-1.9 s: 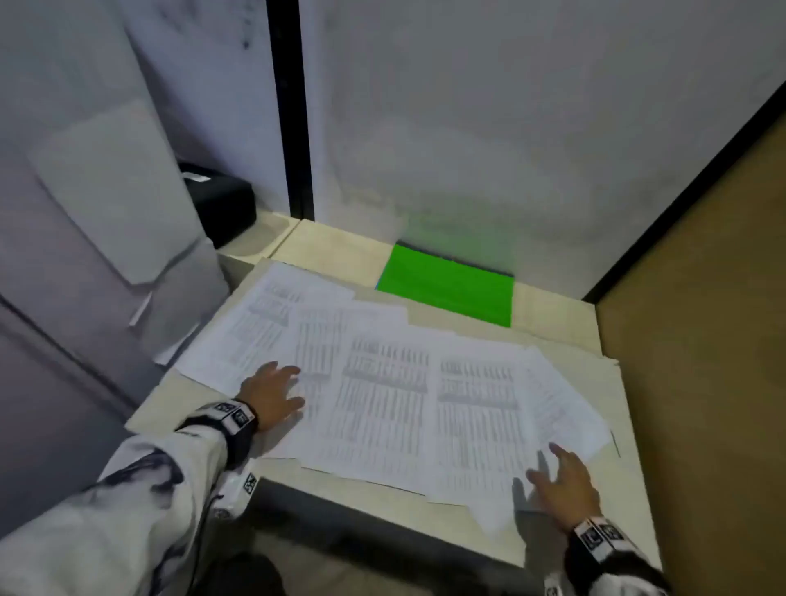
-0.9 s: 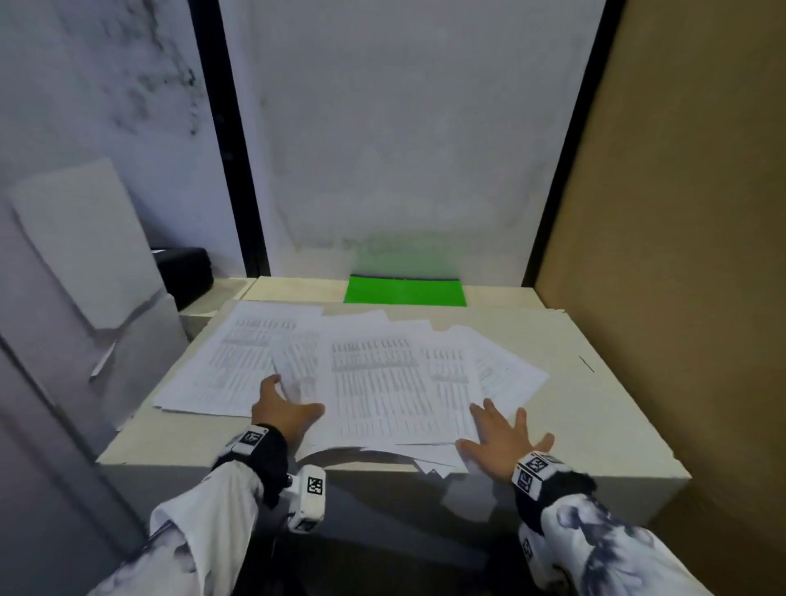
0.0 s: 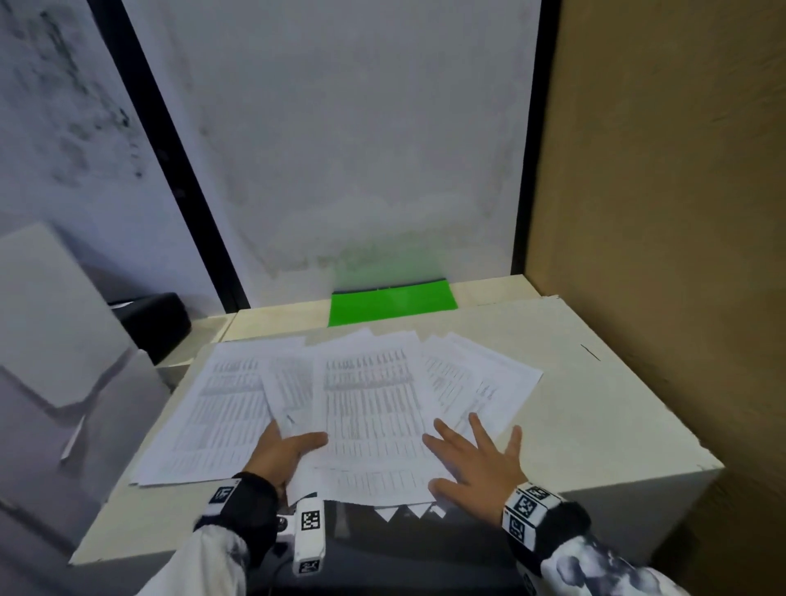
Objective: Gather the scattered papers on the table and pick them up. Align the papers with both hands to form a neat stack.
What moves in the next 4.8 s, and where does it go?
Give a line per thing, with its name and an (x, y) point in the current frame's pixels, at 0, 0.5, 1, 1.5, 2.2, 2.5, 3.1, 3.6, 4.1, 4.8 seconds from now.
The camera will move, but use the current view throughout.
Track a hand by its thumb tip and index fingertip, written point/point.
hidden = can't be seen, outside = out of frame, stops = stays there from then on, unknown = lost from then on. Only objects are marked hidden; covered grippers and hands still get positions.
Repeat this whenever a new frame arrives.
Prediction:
stack of printed white papers: (368, 412) (372, 360) (375, 453) (309, 456) (342, 496) (344, 509) (343, 310) (391, 363) (493, 355) (450, 411)
left hand: (325, 441)/(321, 421) (329, 387)/(321, 342) (307, 492)/(283, 449) (259, 498)/(246, 484) (269, 559)/(275, 511) (281, 512)/(287, 473) (290, 345)/(258, 311) (358, 388)/(336, 362) (359, 448)/(326, 412) (292, 423)/(258, 400)
right hand: (431, 478)/(428, 429) (438, 407)/(451, 392) (429, 447)/(429, 422) (392, 425)/(389, 450) (403, 471)/(390, 451) (405, 480)/(382, 463) (410, 334)/(409, 304) (423, 384)/(423, 365) (512, 395)/(510, 386) (529, 423)/(521, 424)

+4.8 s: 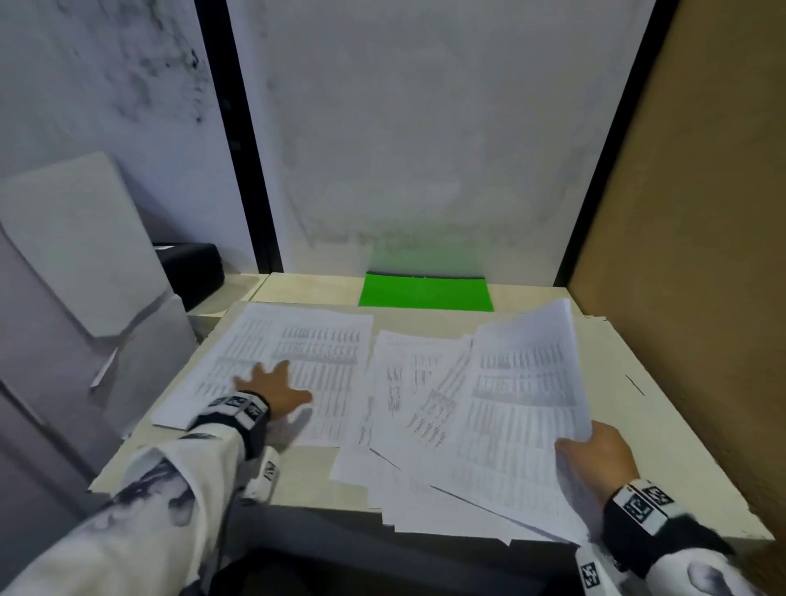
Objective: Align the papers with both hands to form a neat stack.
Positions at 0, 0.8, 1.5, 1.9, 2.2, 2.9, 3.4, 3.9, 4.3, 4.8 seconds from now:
stack of printed white papers: (479, 418) (429, 422) (434, 421) (417, 414) (414, 410) (418, 410) (406, 404) (406, 401) (402, 393) (398, 338)
left hand: (316, 397)/(285, 367) (329, 407)/(290, 385) (398, 440)/(347, 412) (400, 382)/(360, 383) (384, 379)/(341, 386) (409, 409)/(373, 393) (413, 422)/(377, 394) (403, 423)/(370, 392) (392, 423)/(364, 390) (358, 359)/(335, 339)
right hand: (563, 448)/(554, 447) (527, 451)/(541, 431) (498, 446)/(511, 431) (464, 445)/(471, 432) (460, 415)/(494, 397) (455, 405)/(470, 409) (444, 398)/(458, 393) (440, 393)/(449, 381) (441, 395)/(442, 369) (455, 364)/(448, 340)

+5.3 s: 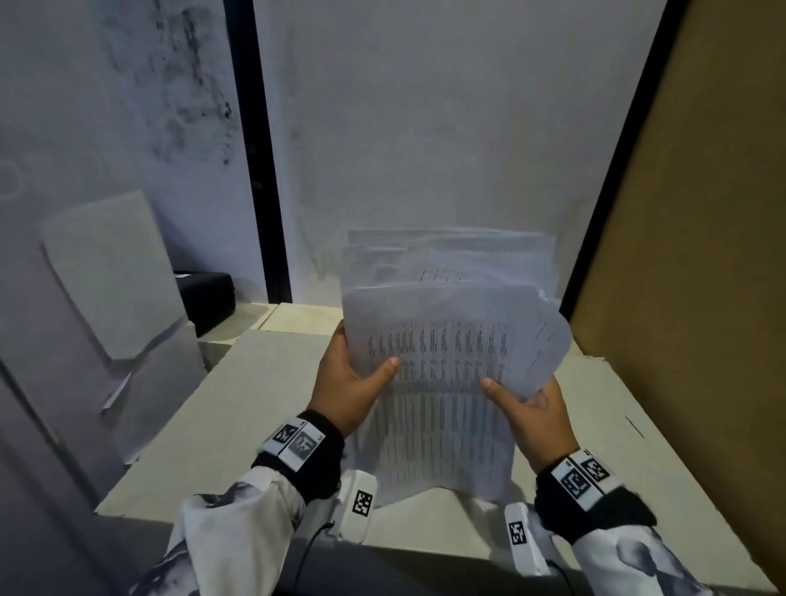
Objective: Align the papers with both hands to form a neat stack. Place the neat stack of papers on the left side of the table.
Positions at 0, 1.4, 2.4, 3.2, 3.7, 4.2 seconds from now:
stack of printed white papers: (442, 366) (438, 370) (434, 379) (437, 379) (433, 384) (455, 380)
left hand: (398, 359)/(373, 321) (377, 364)/(380, 358) (373, 394)/(373, 388) (381, 310)/(366, 289) (371, 272)/(373, 282) (154, 108)/(160, 98)
right hand: (483, 381)/(500, 352) (496, 377)/(491, 355) (484, 442)/(476, 411) (486, 340)/(504, 309) (469, 388)/(464, 367) (487, 372)/(487, 353)

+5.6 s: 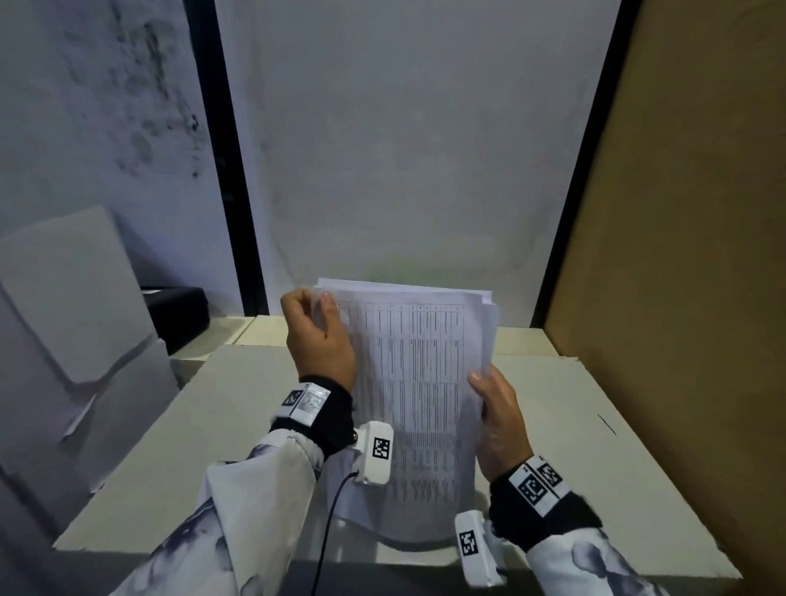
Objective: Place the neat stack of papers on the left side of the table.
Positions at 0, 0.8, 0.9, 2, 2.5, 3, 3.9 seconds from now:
stack of printed white papers: (411, 406) (412, 376) (409, 381) (397, 383) (348, 387) (265, 433) (264, 437)
left hand: (322, 295)/(316, 299) (358, 368)/(346, 337) (354, 393)/(347, 369) (343, 448)/(351, 426) (282, 451)/(294, 430) (186, 487)/(199, 473) (225, 467)/(215, 469)
right hand: (460, 371)/(448, 364) (459, 381)/(463, 341) (456, 402)/(456, 368) (452, 446)/(436, 421) (404, 464)/(386, 435) (310, 482)/(296, 473) (308, 479)/(324, 478)

